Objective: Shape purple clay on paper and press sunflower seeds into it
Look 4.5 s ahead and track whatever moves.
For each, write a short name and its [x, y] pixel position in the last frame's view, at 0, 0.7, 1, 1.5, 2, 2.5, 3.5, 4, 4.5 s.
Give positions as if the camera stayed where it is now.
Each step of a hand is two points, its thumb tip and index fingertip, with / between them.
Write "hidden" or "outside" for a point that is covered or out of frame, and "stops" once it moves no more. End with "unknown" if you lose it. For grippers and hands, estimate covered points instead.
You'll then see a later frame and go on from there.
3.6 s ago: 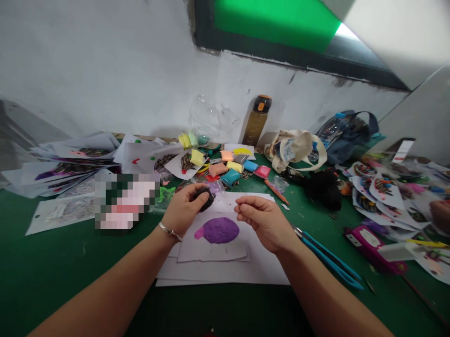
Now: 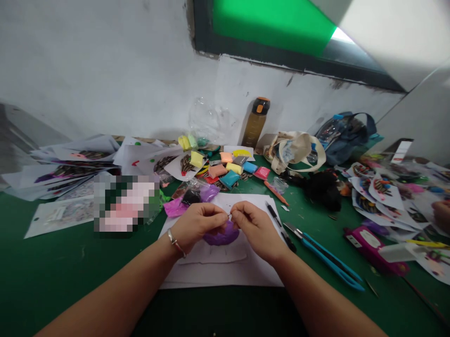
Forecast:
left hand: [231, 217]/[228, 224] [231, 218]/[228, 222] [229, 216]/[225, 218] [223, 207]/[219, 210] [217, 199]/[211, 204] [211, 204]/[206, 207] stops
right hand: [234, 213]/[232, 218] [231, 217]/[230, 221] [233, 213]/[232, 223] [231, 219]/[231, 221] [231, 223]/[235, 224] [227, 228]/[219, 230] [200, 231]/[205, 237] [211, 237]/[201, 232] [214, 240]/[200, 238]

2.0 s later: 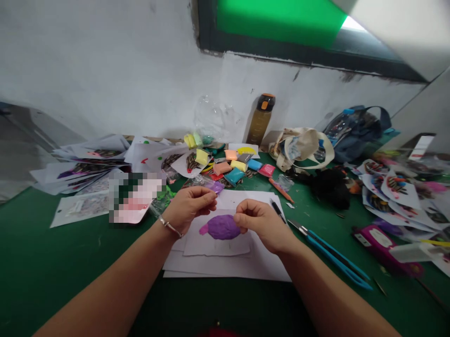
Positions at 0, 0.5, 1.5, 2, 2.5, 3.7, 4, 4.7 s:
right hand: [235, 217]/[239, 219] [231, 222]/[223, 224] [205, 225]/[210, 231] [216, 231]/[206, 226] [218, 234]/[205, 231] [224, 229]/[207, 228] [222, 233]/[205, 233] [250, 207]/[240, 203]

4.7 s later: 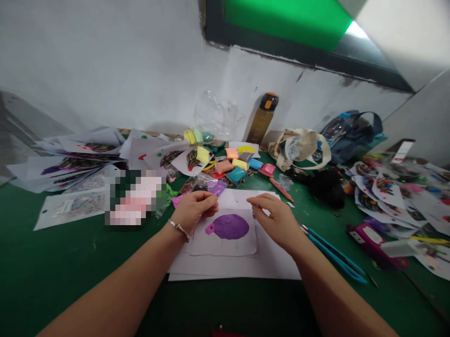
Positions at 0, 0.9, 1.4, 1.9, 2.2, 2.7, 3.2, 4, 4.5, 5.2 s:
left hand: [222, 197]/[217, 200] [225, 198]/[220, 202] [236, 207]/[232, 214] [241, 214]/[236, 222] [235, 208]/[231, 214] [234, 207]/[228, 211] stops
right hand: [256, 207]/[245, 202] [250, 210]/[247, 214] [242, 212]/[237, 208] [242, 212]/[239, 216] [260, 213]/[255, 217] [259, 222]/[255, 225] [260, 221]/[253, 228] [267, 224]/[252, 221] stops

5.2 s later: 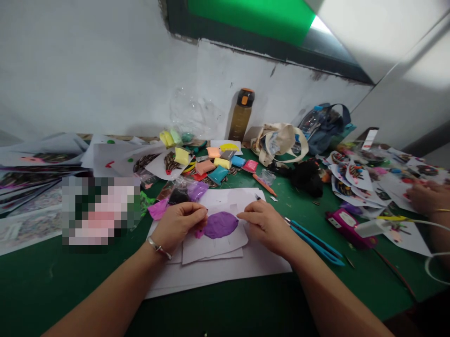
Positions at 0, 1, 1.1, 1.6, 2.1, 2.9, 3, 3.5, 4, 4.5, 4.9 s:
black clay in clear plastic packet: [179, 197] [179, 197] [179, 197] [179, 196] [180, 196] [202, 207] [202, 207] [204, 208] [203, 212] [200, 217] [206, 217]
left hand: [211, 210]/[207, 214] [215, 213]/[211, 226] [215, 213]/[212, 228] [195, 201]/[193, 208] [181, 202]/[181, 179] [199, 214]/[207, 190] [199, 214]/[208, 190] [200, 215]/[209, 192] [210, 217]/[208, 203] [212, 216]/[212, 208] [209, 213]/[216, 206]
right hand: [250, 222]/[235, 220] [216, 215]/[205, 210] [215, 216]/[203, 219] [226, 208]/[219, 211] [225, 206]/[219, 210] [224, 193]/[221, 194] [225, 191]/[223, 193] [222, 195]/[223, 197] [212, 203]/[212, 203] [209, 207]/[209, 207] [211, 203]/[211, 205]

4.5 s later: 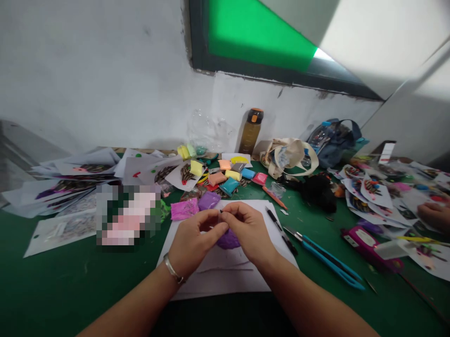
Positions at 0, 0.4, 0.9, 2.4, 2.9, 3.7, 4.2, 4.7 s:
black clay in clear plastic packet: [215, 225] [220, 224] [215, 222] [215, 218] [221, 223] [220, 223] [220, 233] [235, 210]
left hand: [226, 224]/[226, 217] [224, 221]/[229, 215] [222, 222]/[229, 212] [214, 223]/[223, 224] [222, 228]/[229, 212] [222, 223]/[226, 215] [217, 219]/[220, 220] [205, 213]/[202, 200]
right hand: [223, 215]/[223, 215] [225, 211]/[225, 214] [224, 212]/[222, 214] [224, 223]/[223, 227] [231, 215]/[221, 215] [229, 216]/[227, 217] [224, 217]/[221, 222] [246, 195]/[243, 198]

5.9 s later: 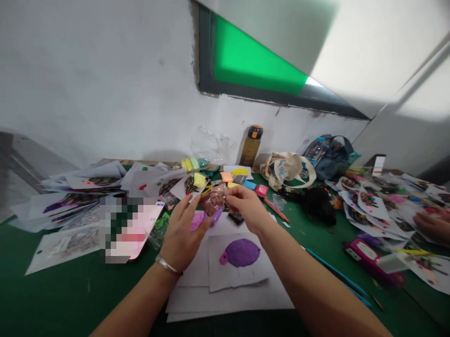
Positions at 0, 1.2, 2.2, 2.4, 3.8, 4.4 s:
brown clay in clear plastic packet: [215, 199] [225, 236] [223, 233] [222, 233] [228, 234] [228, 233]
left hand: [208, 218]/[200, 197] [224, 227]/[224, 222] [228, 235]/[222, 222] [228, 236]/[224, 223] [224, 240]/[228, 245] [230, 242]/[234, 252]
right hand: [225, 197]/[226, 199] [241, 235]/[241, 244] [244, 224]/[237, 242] [240, 231]/[238, 244] [235, 243]/[236, 253] [230, 240]/[228, 251]

